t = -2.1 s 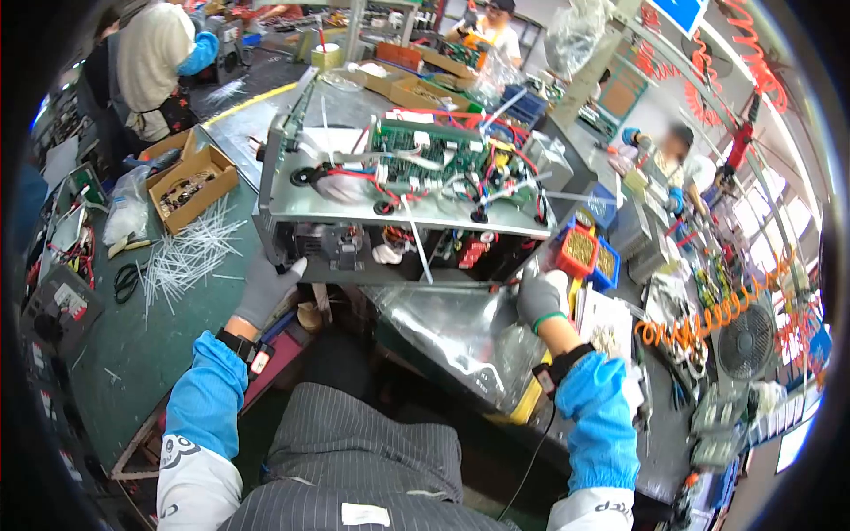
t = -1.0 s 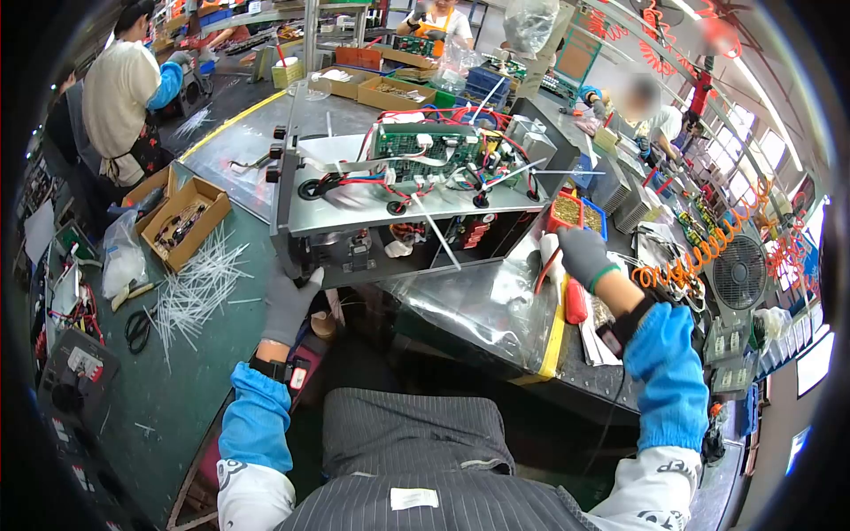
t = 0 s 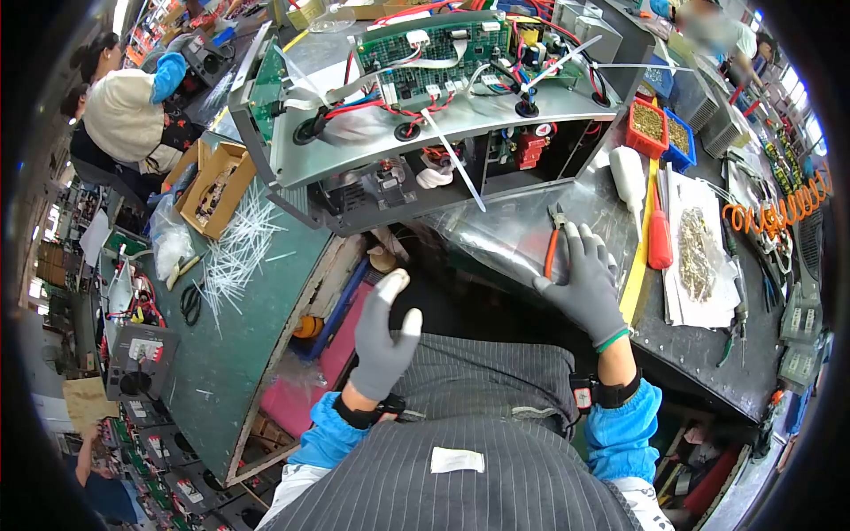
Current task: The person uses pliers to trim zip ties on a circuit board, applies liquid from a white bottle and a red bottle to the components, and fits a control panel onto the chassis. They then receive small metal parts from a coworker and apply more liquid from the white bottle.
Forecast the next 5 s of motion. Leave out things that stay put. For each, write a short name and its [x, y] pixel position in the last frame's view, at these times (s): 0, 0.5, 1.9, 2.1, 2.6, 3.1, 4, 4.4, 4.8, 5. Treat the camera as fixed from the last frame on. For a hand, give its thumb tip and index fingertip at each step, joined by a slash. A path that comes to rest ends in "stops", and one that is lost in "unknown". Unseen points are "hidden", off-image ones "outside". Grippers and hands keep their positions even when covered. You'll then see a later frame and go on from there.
orange-handled cutting pliers: [555, 236] [562, 227] [480, 146] [472, 137] [474, 140] [393, 90] [341, 105] [333, 102] [349, 105] [355, 103]
white zip tie tail: [456, 162] [456, 162] [373, 91] [368, 86] [303, 102] [288, 49] [264, 18] [300, 24] [301, 28] [280, 13]
left hand: [415, 311]/[400, 279] [374, 212]/[360, 160] [374, 96]/[396, 92] [374, 95]/[398, 94] [331, 105]/[345, 91] [303, 68]/[303, 69] [256, 59]/[259, 58] [288, 53]/[282, 55] [300, 56]/[291, 69] [279, 44]/[281, 48]
right hand: [544, 276]/[577, 227] [571, 251]/[582, 225] [518, 197]/[505, 142] [513, 181]/[497, 137] [508, 177]/[497, 152] [441, 132]/[428, 93] [334, 131]/[377, 106] [364, 135]/[383, 110] [392, 135]/[391, 114] [399, 137]/[390, 119]

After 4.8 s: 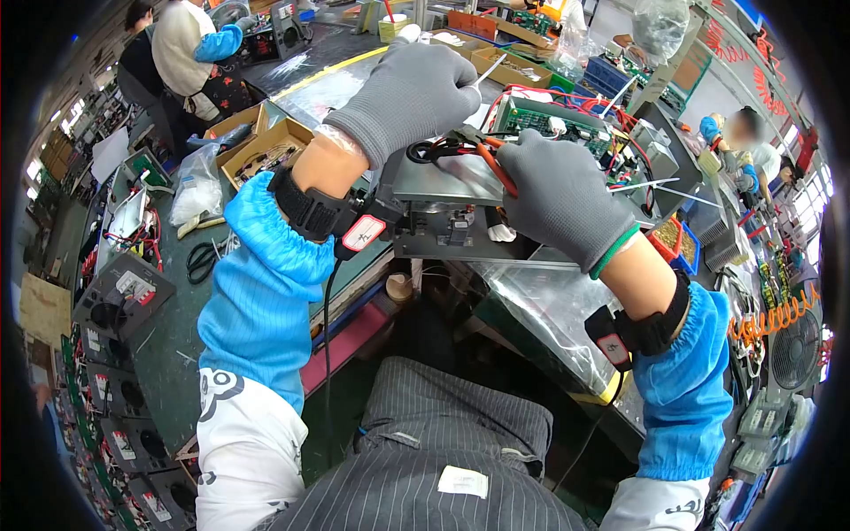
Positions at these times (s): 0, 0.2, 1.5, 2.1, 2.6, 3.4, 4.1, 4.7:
orange-handled cutting pliers: [487, 151] [492, 152] [623, 233] [622, 233] [657, 235] [662, 202] [632, 163] [628, 144]
white zip tie tail: [489, 70] [490, 52] hidden hidden hidden hidden hidden hidden
bunch of white zip tie tails: [648, 184] [648, 184] [648, 184] [646, 187] [689, 182] [675, 76] [627, 100] [628, 70]
left hand: [479, 93]/[455, 96] [479, 76]/[466, 76] [324, 88]/[331, 61] [649, 190]/[639, 185] [686, 183]/[681, 169] [666, 93]/[658, 97] [619, 107]/[604, 110] [631, 91]/[614, 105]
right hand: [521, 194]/[524, 176] [524, 197]/[522, 180] [634, 271]/[645, 249] [640, 267]/[646, 251] [656, 264]/[667, 255] [668, 241]/[675, 228] [644, 195]/[652, 180] [643, 174]/[645, 159]

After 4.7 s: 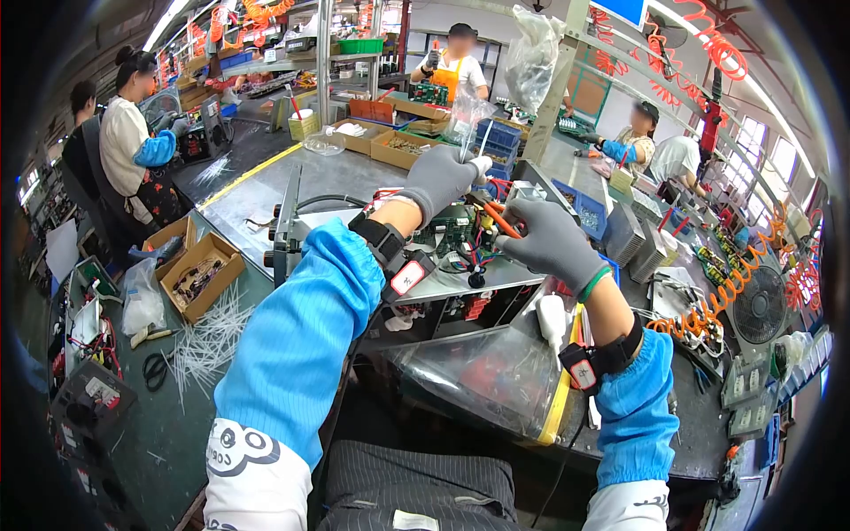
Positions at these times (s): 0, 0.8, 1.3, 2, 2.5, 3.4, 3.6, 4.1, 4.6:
orange-handled cutting pliers: [495, 214] [520, 375] [516, 382] [519, 378] [519, 369] stops
white squeeze bottle: [551, 320] [551, 320] [551, 320] [551, 320] [548, 307] [531, 179] [488, 160] [464, 155] [463, 155]
bunch of white zip tie tails: [482, 143] [436, 415] [196, 340] hidden hidden hidden hidden hidden hidden
left hand: [487, 164]/[475, 182] [457, 417]/[453, 408] [201, 349]/[200, 336] [241, 323]/[232, 294] [288, 297]/[256, 246] [334, 201]/[334, 177] [332, 196]/[333, 176] stops
right hand: [505, 242]/[510, 225] [516, 398]/[525, 377] [511, 404]/[519, 386] [523, 400]/[536, 380] [534, 321]/[564, 288] [558, 158]/[551, 132] [491, 159]/[508, 118] [456, 152]/[477, 116] [457, 151]/[473, 118]

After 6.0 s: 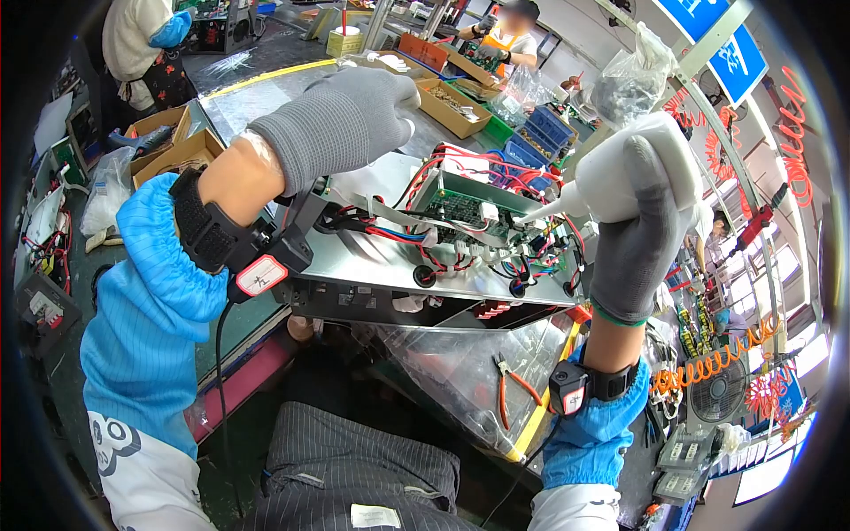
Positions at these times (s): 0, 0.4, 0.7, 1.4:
white squeeze bottle: [627, 175] [628, 177] [629, 179] [608, 326]
right hand: [622, 161]/[640, 133] [628, 163]/[644, 133] [632, 164]/[652, 137] [628, 310]/[617, 304]

